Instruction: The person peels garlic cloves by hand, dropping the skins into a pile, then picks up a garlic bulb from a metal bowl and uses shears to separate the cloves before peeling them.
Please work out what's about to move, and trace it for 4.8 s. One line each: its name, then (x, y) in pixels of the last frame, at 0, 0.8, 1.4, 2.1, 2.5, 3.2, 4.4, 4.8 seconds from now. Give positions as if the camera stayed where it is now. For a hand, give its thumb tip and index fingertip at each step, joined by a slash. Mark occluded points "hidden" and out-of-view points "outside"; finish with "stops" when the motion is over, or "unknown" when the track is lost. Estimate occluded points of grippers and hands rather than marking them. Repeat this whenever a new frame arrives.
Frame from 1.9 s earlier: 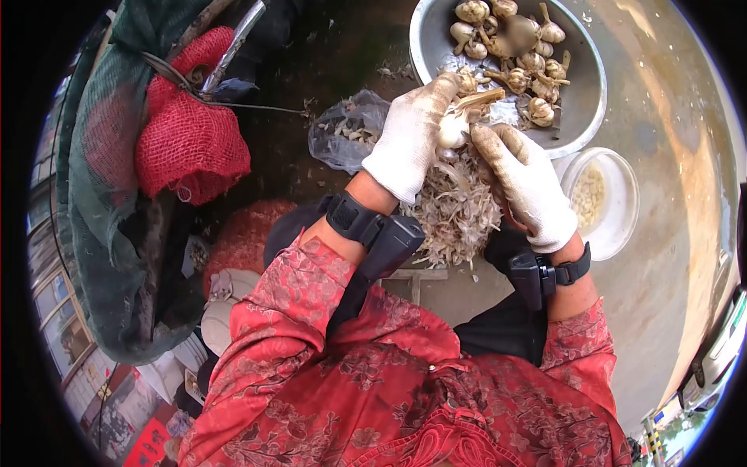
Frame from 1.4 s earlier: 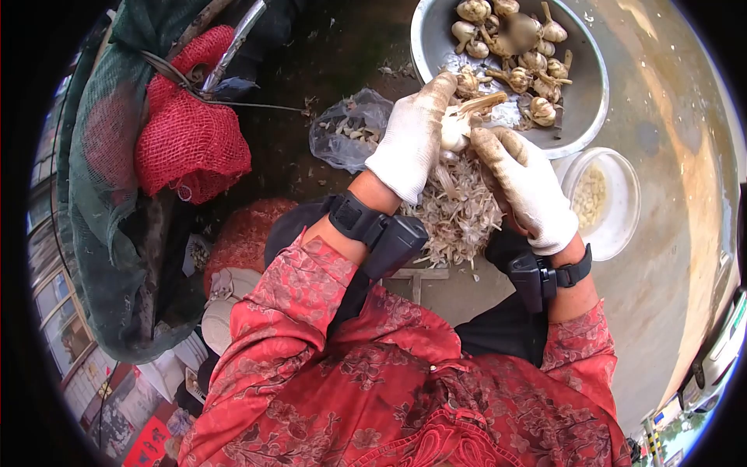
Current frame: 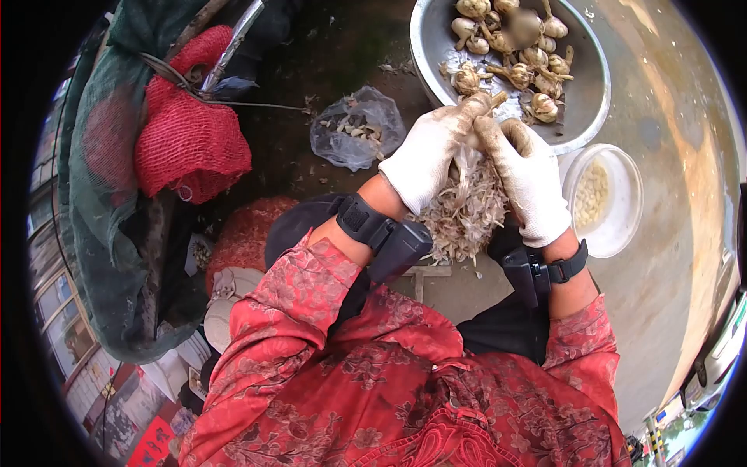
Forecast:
garlic bulb with stem: (474, 131) (465, 126) (459, 133) (467, 137) (477, 135) (463, 127) (465, 137) (471, 143)
orange-handled shears: hidden hidden (520, 212) (519, 225) (511, 221) hidden (512, 226) (511, 218)
left hand: (472, 98)/(487, 108) (453, 89)/(474, 95) (452, 86)/(462, 104) (469, 88)/(484, 111) (484, 98)/(490, 108) (455, 84)/(474, 94) (470, 94)/(483, 113) (481, 97)/(494, 105)
right hand: (483, 135)/(477, 139) (471, 175)/(478, 167) (493, 132)/(478, 142) (495, 134)/(483, 152) (494, 130)/(476, 144) (453, 194)/(439, 182) (495, 129)/(469, 141) (490, 134)/(467, 144)

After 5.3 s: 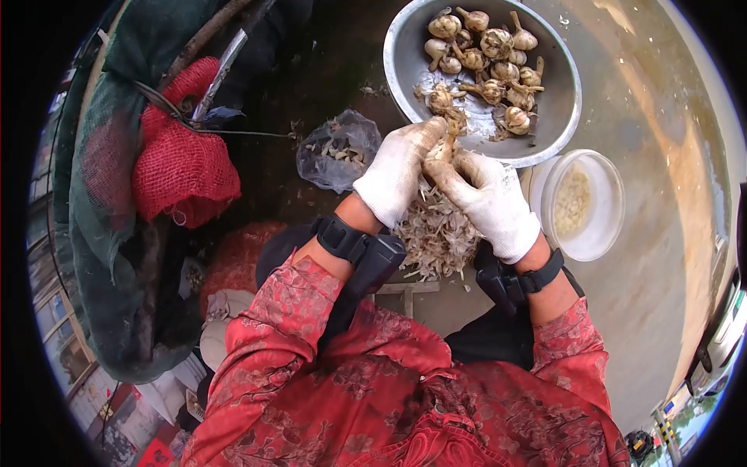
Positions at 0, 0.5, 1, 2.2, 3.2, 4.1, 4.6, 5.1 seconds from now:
garlic bulb with stem: (438, 155) (434, 152) (432, 144) (432, 146) (429, 161) (440, 149) (427, 137) (427, 136)
orange-handled shears: (484, 229) (486, 229) (489, 228) hidden (482, 236) hidden hidden (465, 214)
left hand: (435, 125)/(452, 128) (430, 117)/(448, 122) (422, 107)/(442, 115) (420, 112)/(441, 123) (425, 113)/(439, 134) (438, 119)/(450, 112) (420, 102)/(443, 110) (419, 101)/(437, 110)
right hand: (437, 168)/(440, 171) (416, 207)/(428, 206) (450, 160)/(448, 164) (427, 199)/(435, 190) (440, 167)/(425, 158) (433, 171)/(438, 173) (437, 179)/(449, 175) (449, 152)/(443, 150)

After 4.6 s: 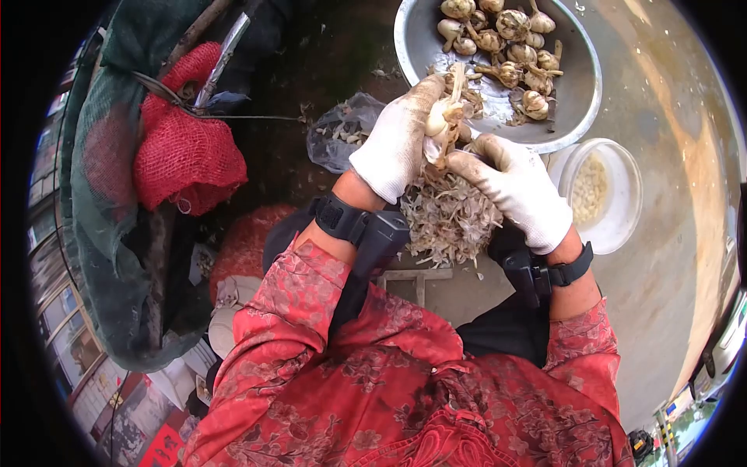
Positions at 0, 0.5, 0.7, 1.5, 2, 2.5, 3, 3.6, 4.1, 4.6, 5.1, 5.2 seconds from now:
garlic bulb with stem: (441, 119) (442, 117) (429, 115) (446, 127) (454, 136) (440, 124) (442, 129) (457, 133) (452, 133) (446, 129) (454, 143) (455, 145)
orange-handled shears: hidden (483, 202) (471, 224) (500, 219) (503, 221) hidden hidden (495, 223) (500, 222) (506, 221) (504, 226) (504, 230)
left hand: (434, 82)/(458, 91) (432, 80)/(452, 91) (410, 74)/(436, 81) (431, 80)/(452, 102) (448, 93)/(464, 107) (425, 85)/(453, 100) (431, 85)/(449, 90) (455, 94)/(470, 107) (445, 94)/(464, 104) (435, 85)/(457, 100) (454, 99)/(470, 117) (461, 103)/(472, 127)
right hand: (453, 164)/(465, 159) (466, 135)/(459, 133) (453, 154)/(445, 164) (477, 129)/(471, 144) (472, 130)/(459, 143) (436, 198)/(445, 192) (467, 139)/(457, 142) (467, 135)/(450, 145) (440, 180)/(448, 164) (476, 137)/(457, 140) (472, 134)/(454, 152) (477, 133)/(459, 159)

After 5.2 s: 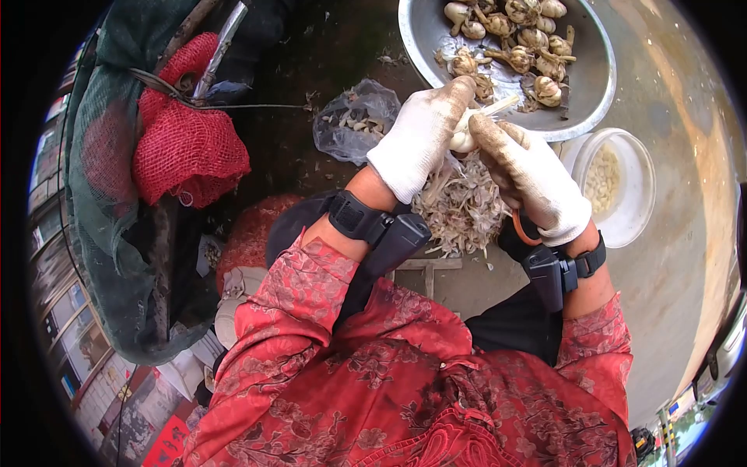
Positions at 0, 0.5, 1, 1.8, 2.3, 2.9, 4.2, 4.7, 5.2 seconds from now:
garlic bulb with stem: (465, 131) (457, 128) (442, 109) (454, 125) (450, 120) (425, 102) (446, 99) (432, 98) (440, 104)
orange-handled shears: (517, 222) hidden hidden (509, 224) hidden hidden (551, 79) stops
left hand: (470, 85)/(482, 112) (455, 93)/(471, 99) (432, 66)/(455, 79) (448, 82)/(463, 93) (441, 84)/(462, 92) (408, 57)/(434, 70) (419, 58)/(450, 70) (410, 56)/(444, 69) (420, 66)/(443, 75)
right hand: (489, 118)/(469, 145) (473, 137)/(465, 137) (471, 163)/(472, 146) (478, 129)/(452, 132) (464, 143)/(459, 130) (511, 118)/(498, 95) (447, 117)/(459, 106) (464, 103)/(450, 108) (457, 111)/(457, 112)

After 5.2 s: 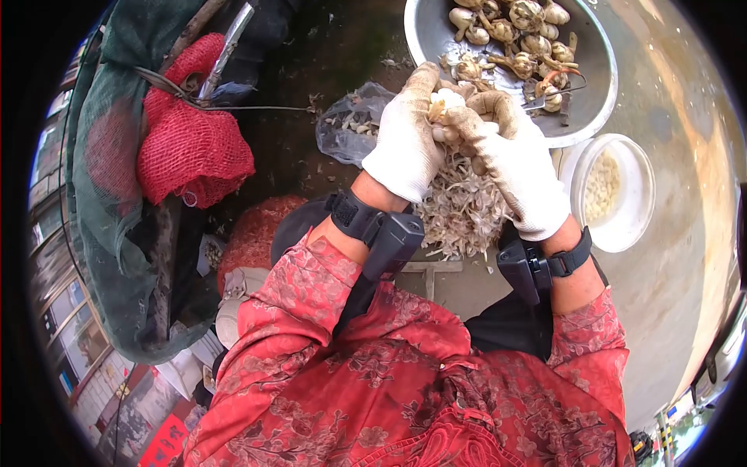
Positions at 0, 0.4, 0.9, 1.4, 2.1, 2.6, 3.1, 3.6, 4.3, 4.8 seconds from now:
garlic bulb with stem: (445, 111) (445, 111) (455, 121) (443, 118) (449, 130) (455, 139) (458, 139) (456, 138) (471, 176) (471, 181)
handful of peeled garlic cloves: hidden hidden (485, 130) (486, 126) (487, 122) (482, 126) (497, 123) (510, 120) (516, 124) (503, 142)
left hand: (426, 72)/(448, 81) (429, 71)/(453, 87) (441, 71)/(458, 90) (429, 67)/(450, 81) (437, 73)/(456, 94) (435, 66)/(456, 90) (440, 67)/(459, 91) (461, 78)/(464, 89) (505, 132)/(500, 108) (487, 125)/(484, 120)
right hand: (462, 118)/(462, 118) (470, 114)/(462, 118) (456, 122)/(462, 131) (473, 115)/(465, 122) (467, 118)/(462, 115) (449, 126)/(460, 127) (478, 118)/(467, 121) (520, 92)/(503, 89) (505, 123)/(505, 96) (511, 103)/(489, 103)

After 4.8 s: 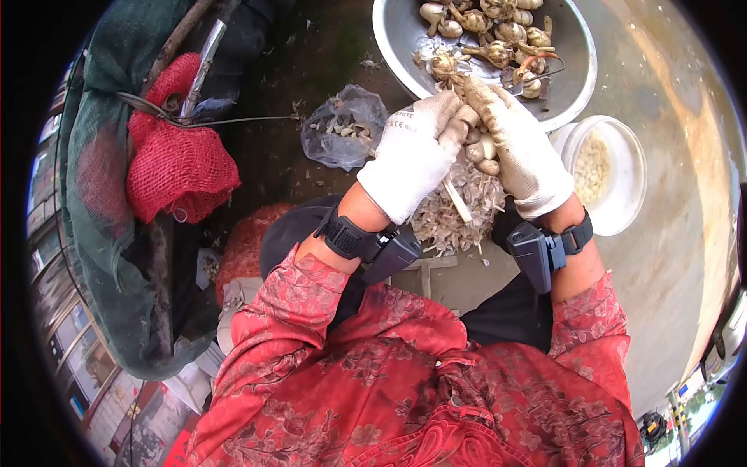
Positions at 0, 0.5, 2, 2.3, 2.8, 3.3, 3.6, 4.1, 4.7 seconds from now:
garlic bulb with stem: (448, 175) (442, 141) (405, 369) (410, 394) (372, 380) (374, 400) (372, 377) (365, 364) (359, 361)
handful of peeled garlic cloves: (476, 133) (498, 99) hidden hidden hidden hidden hidden hidden hidden
left hand: (459, 117)/(457, 113) (431, 86)/(448, 91) (399, 333)/(441, 330) (363, 364)/(424, 369) (322, 368)/(382, 372) (338, 394)/(395, 382) (329, 362)/(382, 354) (322, 352)/(365, 335) (317, 329)/(366, 338)
right hand: (480, 92)/(459, 95) (521, 77)/(498, 70) (411, 402)/(421, 375) (430, 422)/(432, 404) (420, 413)/(417, 392) (369, 422)/(391, 393) (369, 396)/(387, 371) (363, 385)/(387, 357) (374, 383)/(382, 361)

